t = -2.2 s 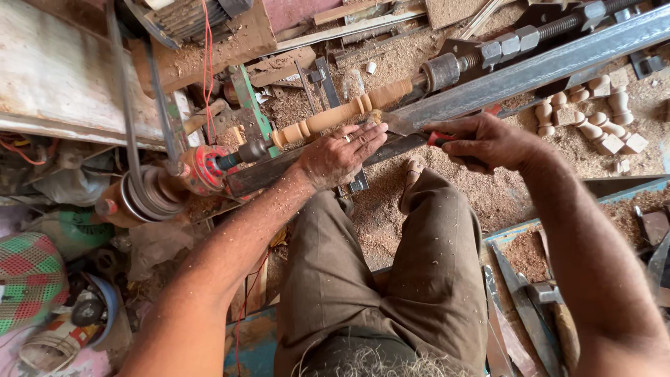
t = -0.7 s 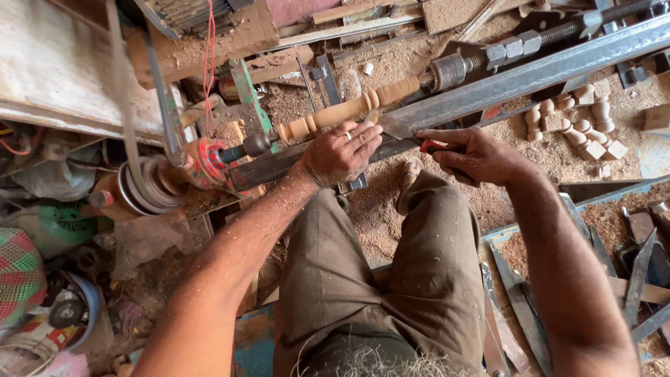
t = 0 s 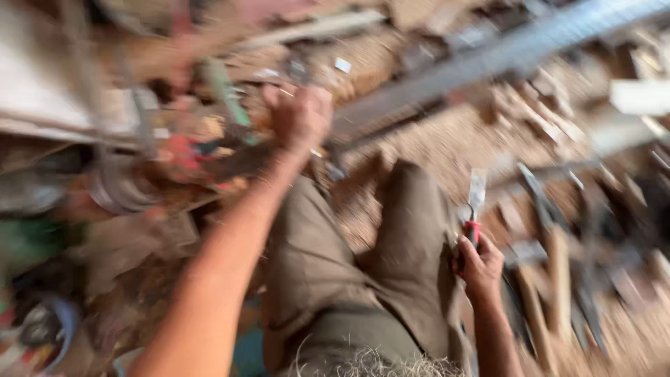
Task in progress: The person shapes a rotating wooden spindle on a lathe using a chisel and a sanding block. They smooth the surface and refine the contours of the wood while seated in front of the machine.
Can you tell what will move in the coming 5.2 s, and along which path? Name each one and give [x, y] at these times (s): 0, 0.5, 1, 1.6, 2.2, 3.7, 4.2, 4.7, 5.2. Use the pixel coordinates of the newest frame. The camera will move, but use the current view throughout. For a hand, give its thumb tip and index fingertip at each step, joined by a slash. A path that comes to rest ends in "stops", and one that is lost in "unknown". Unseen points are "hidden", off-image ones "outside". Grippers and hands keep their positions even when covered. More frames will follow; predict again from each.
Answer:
red and black handled chisel: [473, 224] [482, 335] [492, 313] [491, 303] stops
long flat steel turning chisel: hidden hidden hidden hidden [455, 302] [366, 170] [366, 162] [374, 156] [374, 161]
left hand: [322, 86]/[311, 71] [343, 152]/[341, 140] [332, 233]/[332, 228] [329, 231]/[335, 225] [341, 224]/[343, 216] [305, 130]/[343, 111] [303, 130]/[343, 105] [303, 128]/[342, 105] [308, 126]/[342, 108]
right hand: [461, 235]/[461, 224] [479, 342]/[483, 333] [494, 339]/[497, 338] outside/[472, 365] [472, 366]/[467, 370] [376, 223]/[388, 188] [378, 216]/[388, 183] [397, 207]/[401, 174] [397, 212]/[401, 179]

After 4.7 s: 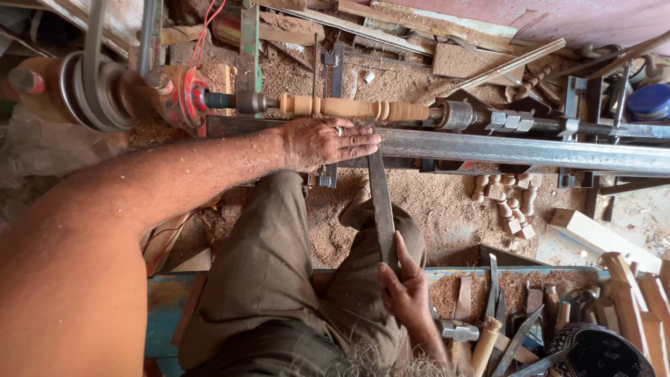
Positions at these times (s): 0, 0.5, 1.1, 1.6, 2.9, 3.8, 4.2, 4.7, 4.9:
long flat steel turning chisel: [381, 207] [379, 213] [369, 213] [374, 209] [405, 199] [358, 209] [370, 209] [392, 203] [382, 206]
left hand: [323, 145]/[375, 146] [330, 146]/[374, 150] [324, 145]/[376, 147] [337, 139]/[380, 145] [345, 143]/[370, 145] [342, 144]/[366, 142] stops
right hand: [381, 267]/[397, 234] [379, 273]/[395, 240] [357, 270]/[380, 239] [366, 268]/[385, 236] [427, 250]/[428, 215] [345, 269]/[367, 237] [367, 268]/[383, 235] [409, 257]/[414, 221] [393, 264]/[402, 230]

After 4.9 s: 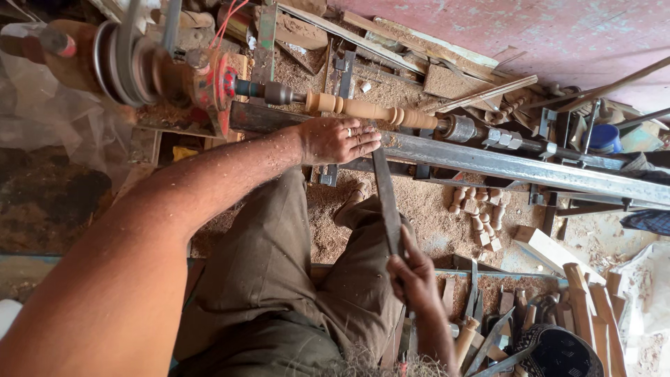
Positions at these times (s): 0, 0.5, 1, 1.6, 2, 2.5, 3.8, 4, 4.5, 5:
long flat steel turning chisel: [388, 203] [371, 205] [393, 202] [369, 204] [356, 204] [388, 203] [387, 205] [377, 204] [367, 204] [365, 204]
left hand: [358, 143]/[376, 144] [357, 142]/[376, 141] [354, 142]/[372, 140] [355, 143]/[374, 142] [355, 139]/[377, 141] [355, 145]/[371, 142] [349, 141]/[362, 141] stops
right hand: [394, 258]/[403, 228] [361, 259]/[378, 230] [404, 253]/[408, 221] [361, 261]/[378, 231] [339, 257]/[362, 230] [398, 254]/[403, 223] [399, 253]/[403, 220] [382, 258]/[391, 226] [368, 258]/[381, 227] [361, 259]/[376, 229]

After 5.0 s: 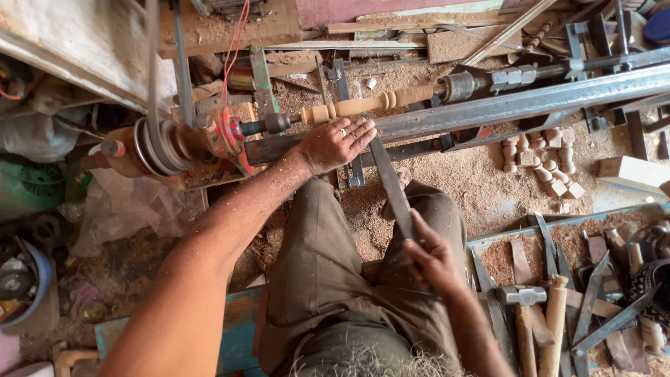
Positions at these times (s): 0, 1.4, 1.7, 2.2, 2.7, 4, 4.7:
long flat steel turning chisel: [394, 191] [389, 191] [377, 191] [392, 191] [417, 181] [392, 189] [423, 175]
left hand: [357, 134]/[373, 130] [356, 131]/[383, 126] [360, 137]/[387, 126] [358, 129]/[389, 127] [361, 132]/[387, 125] [368, 133]/[388, 123] [368, 136]/[382, 124]
right hand: [406, 244]/[414, 211] [391, 245]/[402, 214] [368, 246]/[388, 216] [391, 245]/[406, 213] [440, 232]/[440, 199] [391, 243]/[403, 211] [455, 221]/[448, 189]

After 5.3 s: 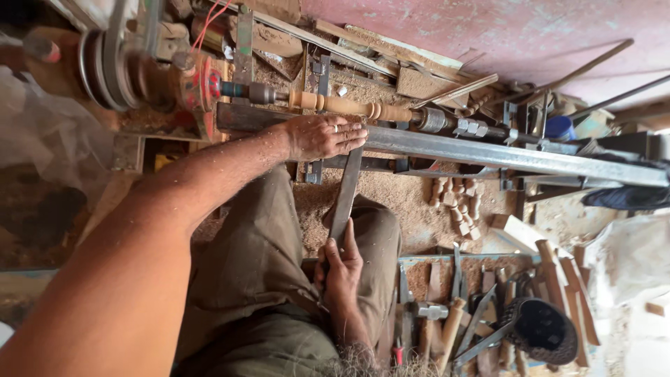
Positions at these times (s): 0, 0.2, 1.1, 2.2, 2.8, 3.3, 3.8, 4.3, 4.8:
long flat steel turning chisel: [347, 194] [352, 194] [370, 192] [369, 208] [402, 202] [381, 197] [400, 204] [410, 200] [405, 199]
left hand: [342, 136]/[363, 137] [338, 134]/[366, 139] [338, 130]/[370, 136] [326, 185]/[372, 158] [366, 136]/[396, 145] stops
right hand: [332, 242]/[351, 217] [339, 243]/[355, 219] [373, 243]/[383, 216] [356, 264]/[378, 233] [402, 248]/[413, 218] [368, 247]/[387, 221] [401, 249]/[408, 219] [419, 243]/[421, 212] [411, 246]/[415, 214]

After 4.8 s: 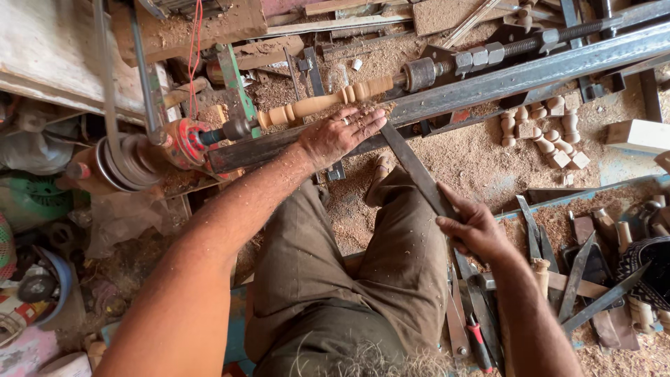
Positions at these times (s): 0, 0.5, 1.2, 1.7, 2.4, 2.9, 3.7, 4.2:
long flat steel turning chisel: [418, 174] [383, 179] [418, 169] [382, 180] [396, 176] [407, 175] [405, 173] [424, 167]
left hand: [351, 123]/[385, 118] [352, 124]/[382, 117] [345, 116]/[385, 112] [350, 117]/[385, 111] [362, 108]/[386, 98] [357, 111]/[395, 103] [364, 114]/[398, 103] [365, 113]/[399, 104]
right hand: [438, 223]/[438, 185] [381, 236]/[398, 202] [439, 221]/[441, 183] [375, 235]/[395, 202] [396, 233]/[411, 198] [415, 230]/[426, 195] [407, 231]/[421, 195] [440, 219]/[446, 183]

